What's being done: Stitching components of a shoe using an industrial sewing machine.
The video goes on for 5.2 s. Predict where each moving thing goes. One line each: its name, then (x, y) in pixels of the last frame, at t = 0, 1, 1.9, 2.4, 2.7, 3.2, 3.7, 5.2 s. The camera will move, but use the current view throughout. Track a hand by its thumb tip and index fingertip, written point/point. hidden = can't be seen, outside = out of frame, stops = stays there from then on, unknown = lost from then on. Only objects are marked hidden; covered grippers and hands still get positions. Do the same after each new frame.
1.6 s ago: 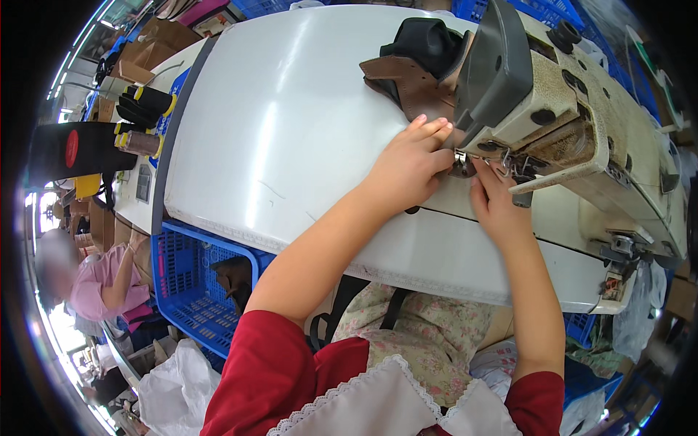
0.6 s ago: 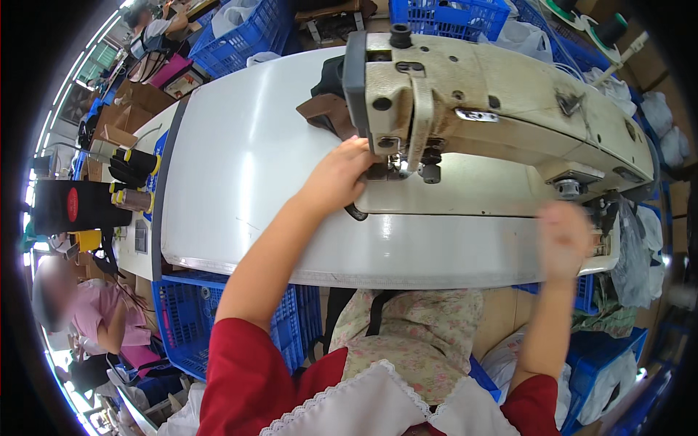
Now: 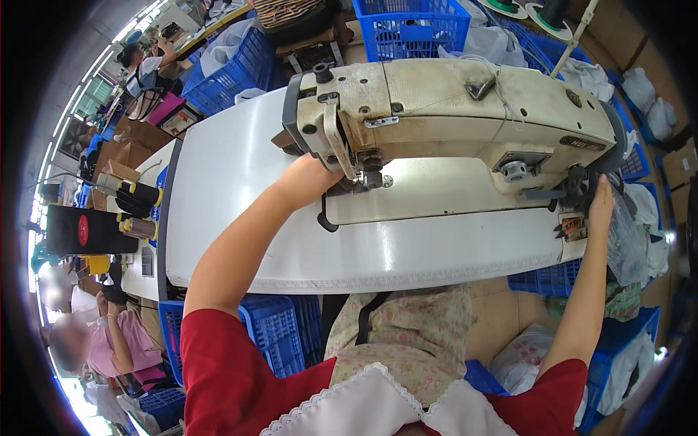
brown and black shoe upper: (288, 142) (285, 140) (275, 143) (293, 161) (308, 157) (273, 171) (266, 172) (227, 238)
orange-handled thread snips: (570, 228) (570, 228) (571, 231) (333, 213) (332, 175) (389, 219) (330, 197) (322, 260)
left hand: (336, 177)/(345, 168) (341, 173)/(343, 168) (327, 178)/(334, 168) (351, 199)/(348, 172) (368, 191)/(365, 166) (308, 202)/(310, 183) (295, 216)/(302, 185) (173, 285)/(162, 254)
right hand: (604, 169)/(604, 168) (611, 165)/(613, 164) (569, 229)/(570, 221) (319, 215)/(347, 169) (321, 185)/(359, 142) (371, 222)/(375, 205) (344, 206)/(336, 184) (306, 256)/(304, 239)

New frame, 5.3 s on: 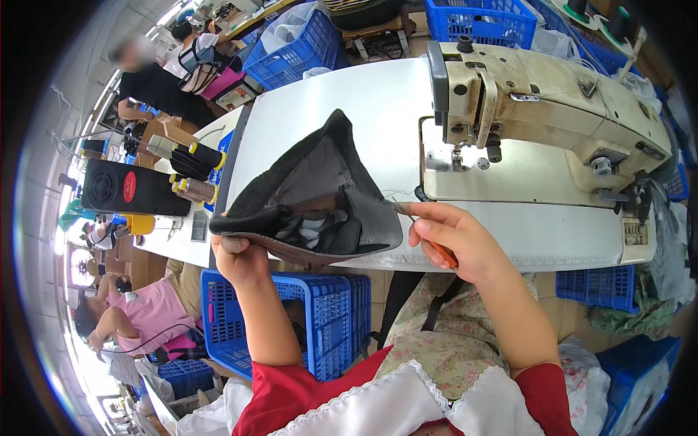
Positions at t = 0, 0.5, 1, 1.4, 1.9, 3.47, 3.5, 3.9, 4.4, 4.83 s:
orange-handled thread snips: (428, 234) (410, 231) (411, 233) (409, 234) (415, 233) hidden hidden hidden hidden hidden
left hand: (240, 250)/(231, 212) (234, 263)/(228, 229) (231, 255)/(226, 240) (228, 255)/(225, 245) (229, 264)/(223, 243) (462, 238)/(502, 216) (473, 240)/(519, 219) (492, 201)/(539, 195) (485, 174)/(527, 147) (479, 167)/(521, 143)
right hand: (419, 222)/(401, 212) (410, 232)/(392, 219) (412, 232)/(394, 217) (412, 239)/(396, 221) (417, 241)/(399, 223) (584, 301)/(596, 297) (575, 321)/(587, 320) (422, 394)/(414, 400) (414, 394)/(416, 396) (411, 393)/(414, 393)

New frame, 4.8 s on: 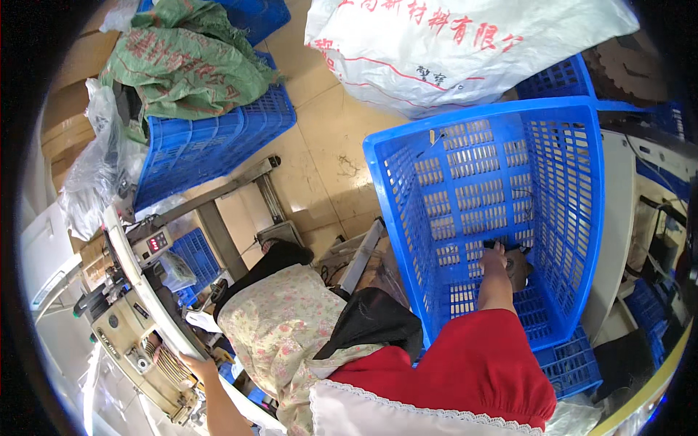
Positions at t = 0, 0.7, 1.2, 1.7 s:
right hand: (481, 262)/(487, 249) (384, 174)/(389, 165) (481, 268)/(485, 258) (476, 278)/(481, 268)

